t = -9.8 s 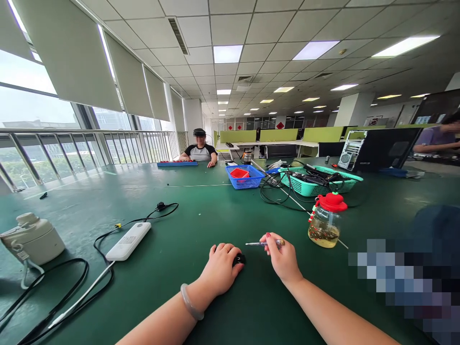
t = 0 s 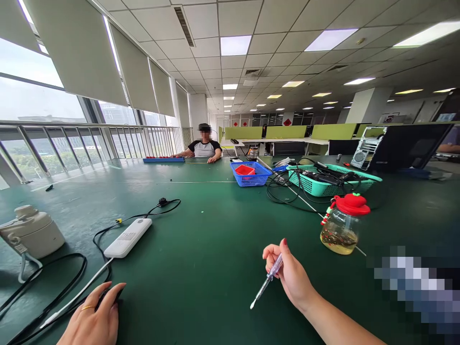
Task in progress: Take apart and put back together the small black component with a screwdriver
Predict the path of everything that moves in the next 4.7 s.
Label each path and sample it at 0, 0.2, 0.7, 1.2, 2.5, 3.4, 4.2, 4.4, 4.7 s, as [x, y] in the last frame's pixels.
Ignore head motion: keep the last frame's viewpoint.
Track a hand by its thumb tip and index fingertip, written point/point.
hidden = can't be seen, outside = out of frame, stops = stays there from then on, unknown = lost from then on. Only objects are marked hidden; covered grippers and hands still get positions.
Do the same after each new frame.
clear-handled screwdriver: [267, 281] [267, 284] [268, 284] [267, 284] [254, 274] [245, 274] stops
black plastic component: [107, 297] [109, 297] [112, 294] [115, 296] [229, 247] stops
left hand: [115, 302]/[121, 282] [118, 297]/[119, 281] [114, 301]/[121, 282] [116, 297]/[122, 285] [229, 254]/[230, 236] [230, 254]/[233, 241] stops
right hand: [286, 239]/[265, 260] [284, 241]/[263, 263] [286, 244]/[263, 265] [281, 246]/[265, 270] [247, 286]/[255, 291] [248, 278]/[241, 283] [245, 278]/[240, 282] [245, 276]/[241, 282] [247, 274]/[242, 281]

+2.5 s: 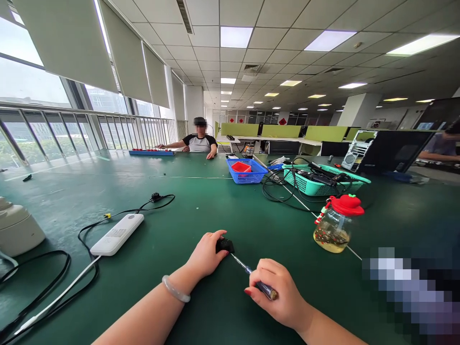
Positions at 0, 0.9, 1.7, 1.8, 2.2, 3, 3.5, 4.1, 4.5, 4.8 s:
clear-handled screwdriver: [252, 274] [242, 274] [240, 272] [240, 272] [241, 270] [242, 267] [248, 261] [252, 255] stops
right hand: [245, 286]/[252, 292] [245, 278]/[238, 283] [242, 277]/[236, 282] [242, 276]/[237, 282] [244, 274]/[239, 280] [246, 272]/[239, 276] [250, 264]/[240, 258] [252, 256]/[246, 253] [252, 256]/[245, 252] [255, 260]/[247, 255]

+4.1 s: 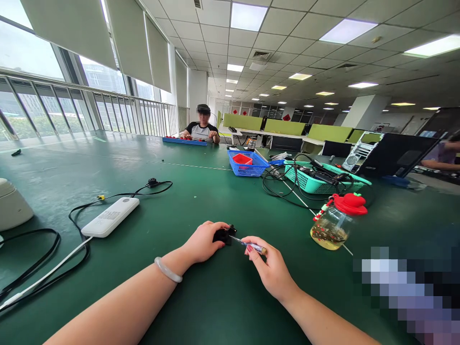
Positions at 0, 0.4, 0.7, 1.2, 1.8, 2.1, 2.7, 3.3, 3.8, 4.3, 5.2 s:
clear-handled screwdriver: [249, 245] [249, 246] [251, 248] [249, 251] [244, 259] [249, 255] [248, 247] [250, 239] [247, 243] [254, 251] [259, 233]
black plastic component: [222, 236] [222, 236] [223, 236] [223, 237] [226, 240] [225, 239] [223, 236] [224, 239] [224, 234] [222, 241] [176, 252]
left hand: [222, 244]/[230, 228] [221, 244]/[229, 230] [223, 244]/[229, 230] [225, 245]/[230, 231] [229, 251]/[232, 231] [229, 251]/[232, 232] [228, 242]/[232, 229] [216, 228]/[215, 228] [223, 241]/[230, 232] [230, 248]/[233, 232] [186, 254]/[187, 251]
right hand: [249, 246]/[242, 243] [248, 246]/[242, 242] [252, 250]/[244, 246] [249, 251]/[242, 251] [246, 261]/[240, 259] [253, 257]/[247, 255] [252, 251]/[246, 248] [251, 245]/[245, 238] [248, 247]/[241, 241] [258, 252]/[250, 250] [267, 214]/[265, 226]

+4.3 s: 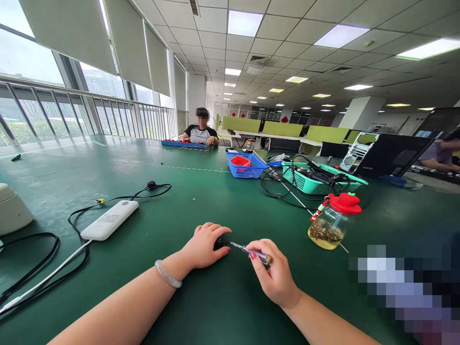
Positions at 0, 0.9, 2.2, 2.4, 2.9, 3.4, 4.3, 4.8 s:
clear-handled screwdriver: [251, 251] [257, 233] [267, 232] [268, 232] [266, 235] stops
black plastic component: [220, 242] [174, 254] [83, 284] [67, 290] [69, 289] [69, 287] [72, 284] [73, 282]
left hand: [228, 249]/[231, 234] [184, 256]/[186, 253] unknown
right hand: [255, 252]/[247, 251] [265, 215]/[262, 227] [280, 217]/[272, 225] [282, 217]/[274, 226] [278, 218]/[269, 226] stops

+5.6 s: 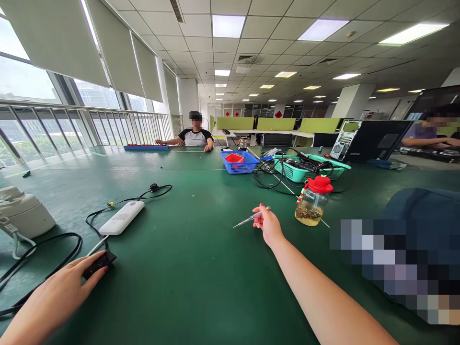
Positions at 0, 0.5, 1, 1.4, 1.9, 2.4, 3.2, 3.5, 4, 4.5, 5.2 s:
clear-handled screwdriver: [252, 218] [252, 218] [248, 216] [246, 214] [234, 225] [233, 233] [225, 240] [225, 239] [230, 234] [230, 230] [241, 218]
black plastic component: [101, 264] [105, 262] [130, 255] [220, 223] [217, 221] [217, 221] [217, 221] [218, 222] [218, 221] [216, 218] [218, 222]
left hand: [100, 262]/[105, 252] [105, 263]/[109, 250] [130, 258]/[133, 254] [219, 225]/[222, 221] [219, 225]/[220, 218] stops
right hand: [259, 202]/[254, 212] [260, 202]/[254, 212] [256, 203]/[249, 210] [242, 212]/[243, 216] [233, 225]/[228, 226] [231, 233]/[227, 236] [225, 240]/[222, 242] [226, 240]/[222, 240] [226, 236]/[222, 238] [227, 232]/[222, 233] [238, 217]/[236, 219]

